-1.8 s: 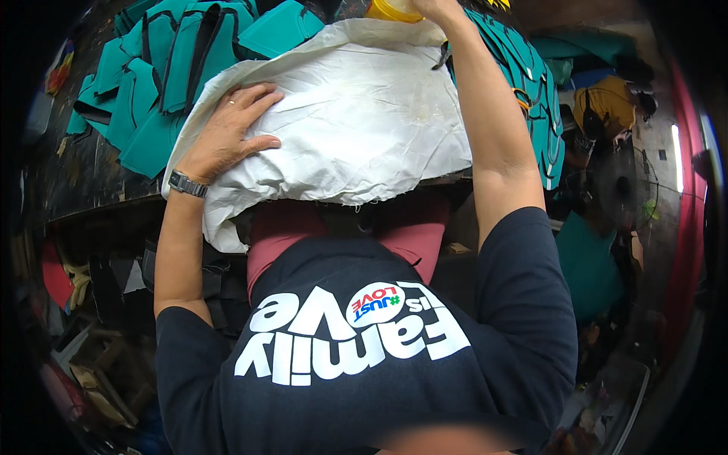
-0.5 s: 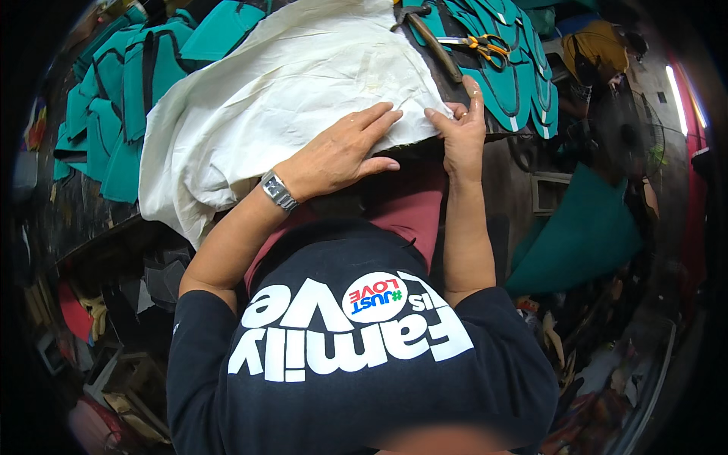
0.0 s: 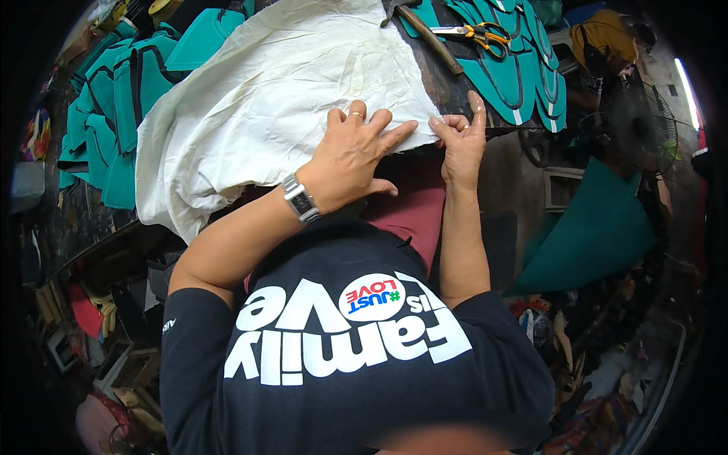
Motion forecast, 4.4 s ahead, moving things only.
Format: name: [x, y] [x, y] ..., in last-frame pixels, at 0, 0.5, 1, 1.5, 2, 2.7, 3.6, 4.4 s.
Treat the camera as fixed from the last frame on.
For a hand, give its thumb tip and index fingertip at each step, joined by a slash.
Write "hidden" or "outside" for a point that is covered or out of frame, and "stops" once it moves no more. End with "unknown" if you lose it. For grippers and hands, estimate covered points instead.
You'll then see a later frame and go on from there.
white cloth: [290, 102] [286, 107] [274, 108] [264, 109] [259, 114] [262, 113] [274, 104] [261, 118]
left hand: [390, 189]/[415, 124] [372, 180]/[419, 126] [308, 196]/[338, 154] [315, 176]/[328, 160] [245, 155]/[238, 129] [238, 159]/[223, 124] [265, 168]/[248, 125] [269, 164]/[248, 113]
right hand: [430, 122]/[468, 94] [417, 113]/[424, 87] [369, 141]/[390, 85] [327, 139]/[330, 86] [299, 151]/[314, 79] [323, 128]/[325, 78] outside [330, 53]/[315, 48]

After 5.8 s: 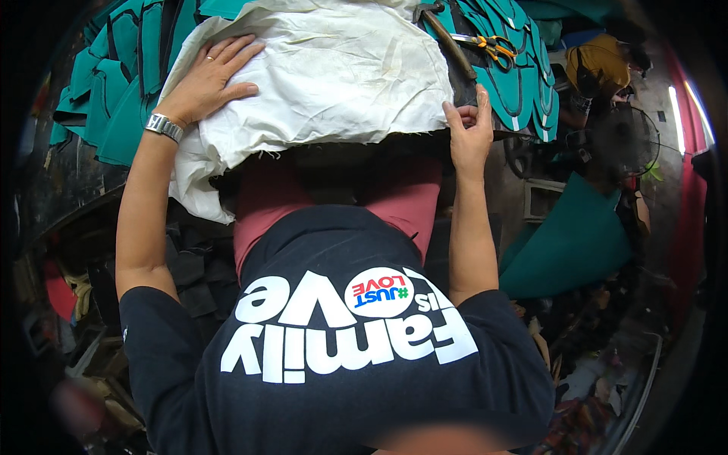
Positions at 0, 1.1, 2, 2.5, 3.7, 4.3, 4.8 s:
white cloth: [313, 77] [314, 77] [297, 77] [301, 76] [291, 71] [279, 74] [278, 76]
left hand: [254, 90]/[262, 43] [265, 126]/[256, 48] [263, 133]/[256, 47] [257, 125]/[257, 48] [261, 128]/[257, 48] stops
right hand: [443, 107]/[470, 89] [448, 116]/[488, 94] [385, 162]/[404, 90] [372, 152]/[375, 88] outside [348, 19]/[344, 25] [318, 142]/[351, 65]

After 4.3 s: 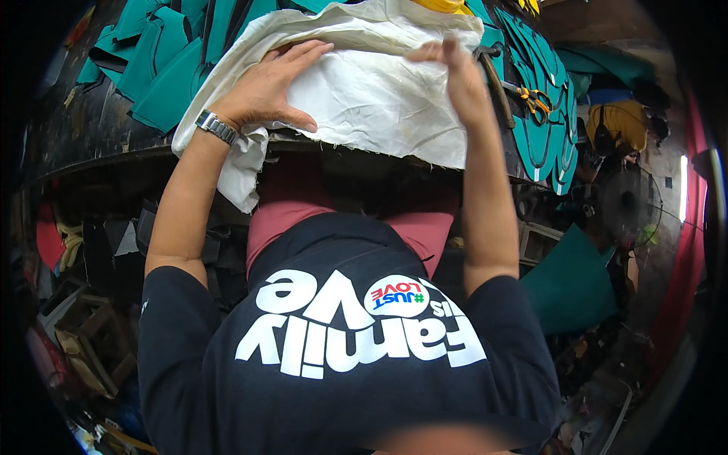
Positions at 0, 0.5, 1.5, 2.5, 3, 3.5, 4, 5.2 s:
white cloth: [341, 80] [340, 81] [354, 83] [360, 85] [359, 78] [341, 79] [349, 76] [373, 81]
left hand: [307, 130]/[329, 44] [305, 129]/[328, 42] [315, 137]/[337, 49] [331, 140]/[357, 56] [332, 144]/[356, 54] [333, 136]/[360, 50] [326, 122]/[360, 42] [308, 116]/[353, 38]
right hand: [425, 48]/[413, 50] [362, 156]/[411, 91] [492, 149]/[521, 122] [421, 142]/[428, 108] [468, 33]/[453, 35] outside [391, 142]/[405, 105] [455, 150]/[484, 132]

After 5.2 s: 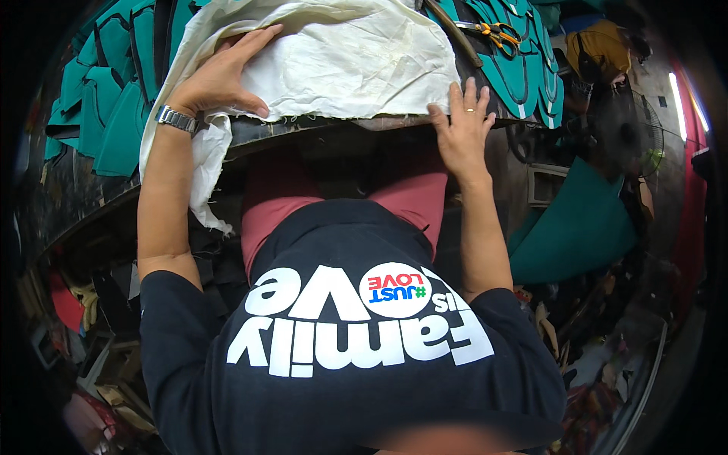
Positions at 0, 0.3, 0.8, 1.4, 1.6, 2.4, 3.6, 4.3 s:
left hand: [261, 114]/[280, 25] [255, 126]/[272, 28] [255, 126]/[276, 29] [256, 126]/[278, 28] [262, 122]/[280, 27] [322, 103]/[312, 30] unknown
right hand: [421, 105]/[450, 78] [410, 123]/[461, 99] [346, 148]/[404, 98] [364, 150]/[380, 101] [437, 97]/[465, 72] [486, 90]/[517, 78] outside [393, 122]/[419, 76]

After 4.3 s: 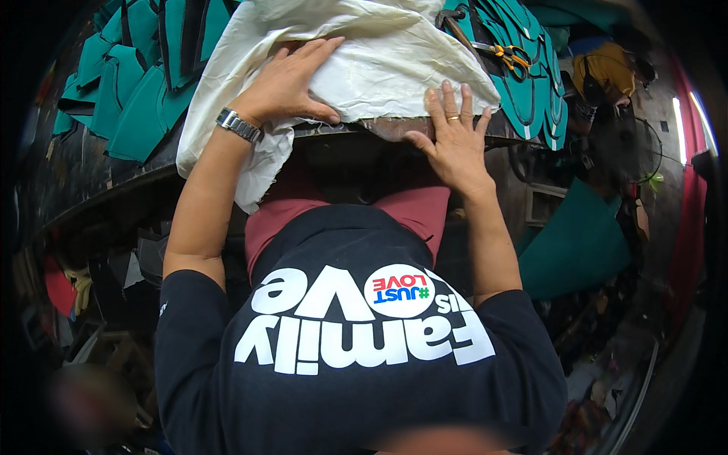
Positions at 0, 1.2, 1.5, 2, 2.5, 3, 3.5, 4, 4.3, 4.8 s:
white cloth: [347, 63] [350, 69] [349, 70] [359, 74] [364, 82] [366, 80] [359, 84] [436, 87] [451, 101] [443, 104]
claw hammer with wooden handle: [464, 42] [466, 40] [464, 39] [490, 44] [492, 49] [506, 42] [524, 47] stops
left hand: [330, 120]/[341, 36] [317, 155]/[334, 59] [324, 172]/[340, 75] [354, 190]/[363, 88] [346, 119]/[341, 49] [314, 94]/[314, 50] [237, 75]/[225, 51] [362, 13]/[352, 10] [413, 34]/[401, 28] [384, 58]/[373, 48]
right hand: [406, 135]/[433, 91] [476, 50]/[495, 18] [466, 50]/[475, 19] [491, 42]/[514, 20] [488, 60]/[507, 31] [506, 49]/[519, 18] [466, 32]/[484, 6] [559, 88]/[579, 74] [566, 115]/[583, 101] [565, 114]/[582, 119]

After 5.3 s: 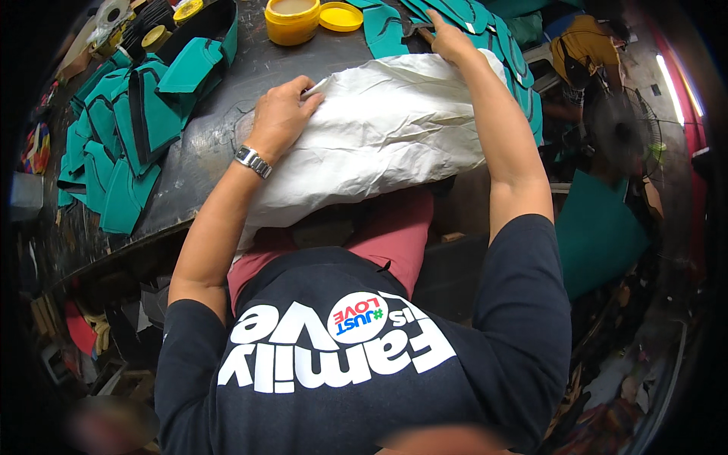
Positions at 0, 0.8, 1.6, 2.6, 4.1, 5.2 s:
white cloth: [370, 131] [380, 127] [370, 133] [375, 136] [404, 129] [399, 129]
claw hammer with wooden handle: [428, 35] [504, 18] [478, 105] [475, 113] stops
flat brownish stone slab: hidden hidden [299, 98] [294, 118] [297, 124] [209, 155]
left hand: [319, 97]/[309, 91] [315, 111]/[309, 100] [298, 131]/[290, 121] [284, 165]/[299, 118] [382, 158]/[406, 111] [284, 150]/[289, 106]
right hand: [420, 38]/[427, 9] [504, 17]/[537, 18] [481, 113]/[496, 76] [333, 169]/[341, 112] [406, 152]/[448, 122] [393, 146]/[431, 116]

